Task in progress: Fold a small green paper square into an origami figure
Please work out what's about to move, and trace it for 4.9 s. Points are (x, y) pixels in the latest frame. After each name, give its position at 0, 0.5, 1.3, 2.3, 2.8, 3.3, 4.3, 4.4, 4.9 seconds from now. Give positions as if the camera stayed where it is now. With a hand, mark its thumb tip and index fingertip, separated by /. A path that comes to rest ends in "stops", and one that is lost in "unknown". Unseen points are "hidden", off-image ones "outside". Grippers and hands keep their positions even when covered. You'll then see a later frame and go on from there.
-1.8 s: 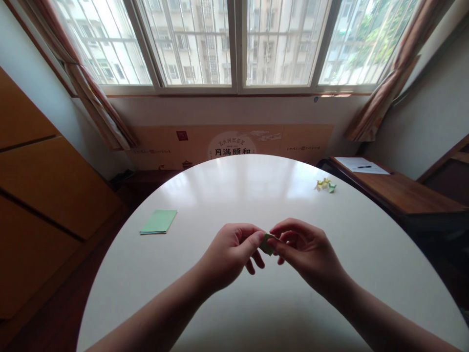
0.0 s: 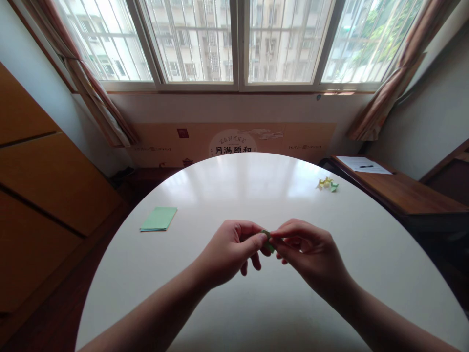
green folded origami paper: (268, 242) (267, 242) (266, 241) (265, 244) (260, 239) (261, 240) (265, 231) (264, 232) (262, 236)
left hand: (270, 239)/(272, 249) (265, 239)/(269, 248) (266, 235)/(267, 247) (264, 237)/(266, 248) (258, 230)/(259, 242) (260, 234)/(261, 245) (270, 233)/(269, 239) (268, 233)/(268, 239) (269, 236)/(266, 246)
right hand: (272, 244)/(271, 241) (271, 235)/(269, 238) (269, 235)/(266, 241) (273, 231)/(270, 248) (273, 242)/(276, 251) (268, 243)/(267, 250) (271, 232)/(272, 246) (270, 235)/(269, 247) (268, 235)/(264, 240)

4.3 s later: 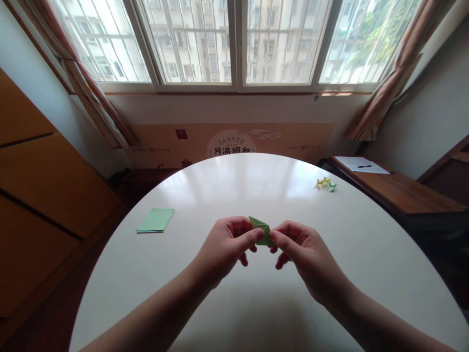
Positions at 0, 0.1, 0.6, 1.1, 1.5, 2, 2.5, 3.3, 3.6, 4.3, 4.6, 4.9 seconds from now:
green folded origami paper: (262, 232) (261, 232) (259, 237) (259, 239) (258, 241) (261, 238) stops
left hand: (266, 233)/(266, 239) (265, 234)/(265, 240) (266, 236)/(263, 247) (264, 239)/(262, 248) (261, 240)/(260, 248) (261, 232)/(261, 247) stops
right hand: (268, 232)/(269, 246) (266, 235)/(266, 247) (265, 235)/(261, 240) (263, 237)/(262, 244) (261, 239)/(259, 245) (263, 234)/(264, 243) (265, 235)/(262, 241) (267, 235)/(265, 246) (268, 235)/(267, 250) (263, 238)/(265, 250) (265, 239)/(270, 252) (264, 241)/(268, 255)

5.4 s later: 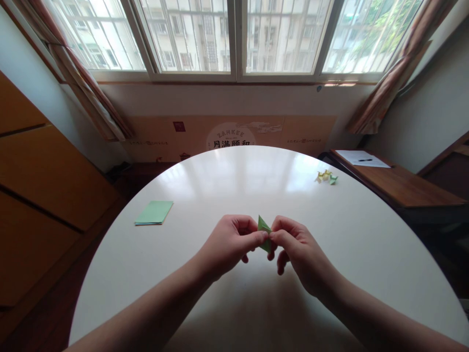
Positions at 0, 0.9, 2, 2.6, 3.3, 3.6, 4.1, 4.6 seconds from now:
green folded origami paper: (265, 235) (263, 235) (265, 243) (263, 238) (261, 244) (256, 240) (263, 227) (267, 225)
left hand: (269, 238)/(261, 245) (267, 237)/(266, 243) (264, 242)/(261, 248) (259, 237)/(255, 241) (262, 242)/(257, 245) (264, 235)/(257, 243) (267, 228)/(262, 241) (254, 215)/(259, 215)
right hand: (268, 236)/(277, 245) (269, 240)/(272, 243) (271, 246)/(273, 246) (272, 241)/(273, 243) (261, 235)/(262, 243) (260, 237)/(262, 245) (266, 226)/(272, 237) (267, 224)/(272, 233)

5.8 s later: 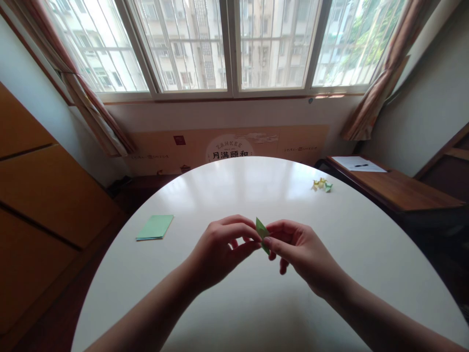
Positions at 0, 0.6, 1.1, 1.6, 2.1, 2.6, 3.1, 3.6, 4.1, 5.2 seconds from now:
left hand: (261, 244)/(264, 247) (266, 240)/(263, 240) (264, 236)/(264, 240) (263, 237)/(267, 239) (260, 237)/(267, 239) (263, 235)/(269, 239) (264, 242)/(267, 250) (264, 237)/(263, 244) stops
right hand: (261, 243)/(260, 238) (264, 239)/(263, 234) (262, 239)/(257, 238) (263, 236)/(261, 242) (262, 239)/(259, 244) (263, 234)/(259, 244) (262, 239)/(265, 245) (262, 239)/(263, 248) (266, 237)/(267, 246) (264, 238)/(262, 247)

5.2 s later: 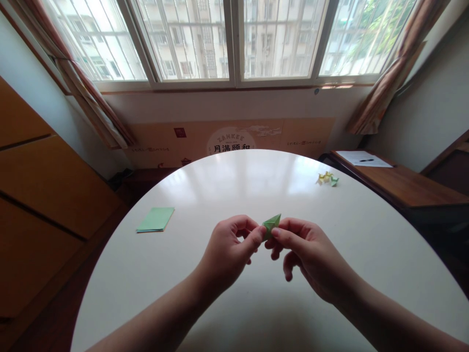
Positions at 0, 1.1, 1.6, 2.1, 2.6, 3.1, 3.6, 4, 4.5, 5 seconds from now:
green folded origami paper: (271, 227) (275, 236) (274, 235) (277, 234) (269, 236) (270, 234) (275, 230) (276, 228) (276, 227) (279, 225)
left hand: (270, 230)/(265, 242) (269, 235)/(269, 245) (265, 236)/(269, 245) (265, 232)/(268, 242) (265, 235)/(265, 244) (264, 233)/(263, 243) (271, 236)/(272, 247) (273, 235)/(272, 249) (274, 241)/(271, 259) (270, 239)/(271, 252)
right hand: (270, 231)/(267, 241) (272, 239)/(281, 248) (270, 242)/(285, 251) (273, 240)/(280, 249) (272, 234)/(274, 247) (267, 238)/(271, 249) (270, 232)/(274, 245) (271, 231)/(275, 243) (273, 232)/(282, 248) (276, 228)/(285, 242)

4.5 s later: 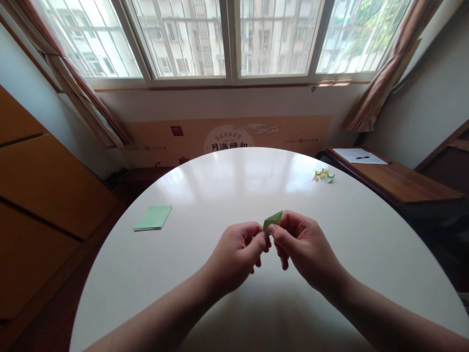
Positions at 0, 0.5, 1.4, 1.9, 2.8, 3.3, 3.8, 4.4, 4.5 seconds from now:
green folded origami paper: (272, 223) (275, 220) (274, 223) (283, 214) (265, 216) (260, 218) (251, 216) stops
left hand: (269, 236)/(267, 253) (265, 235)/(267, 247) (266, 233)/(266, 242) (263, 239)/(264, 244) (271, 236)/(268, 248) (266, 228)/(264, 234) (256, 215)/(256, 226) (261, 223)/(265, 231) (262, 223)/(266, 231)
right hand: (268, 228)/(278, 242) (271, 223)/(280, 237) (270, 226)/(278, 239) (279, 214)/(283, 229) (266, 226)/(269, 237) (261, 228)/(263, 243) (261, 234)/(266, 229) (266, 231)/(267, 226) (267, 230)/(267, 225)

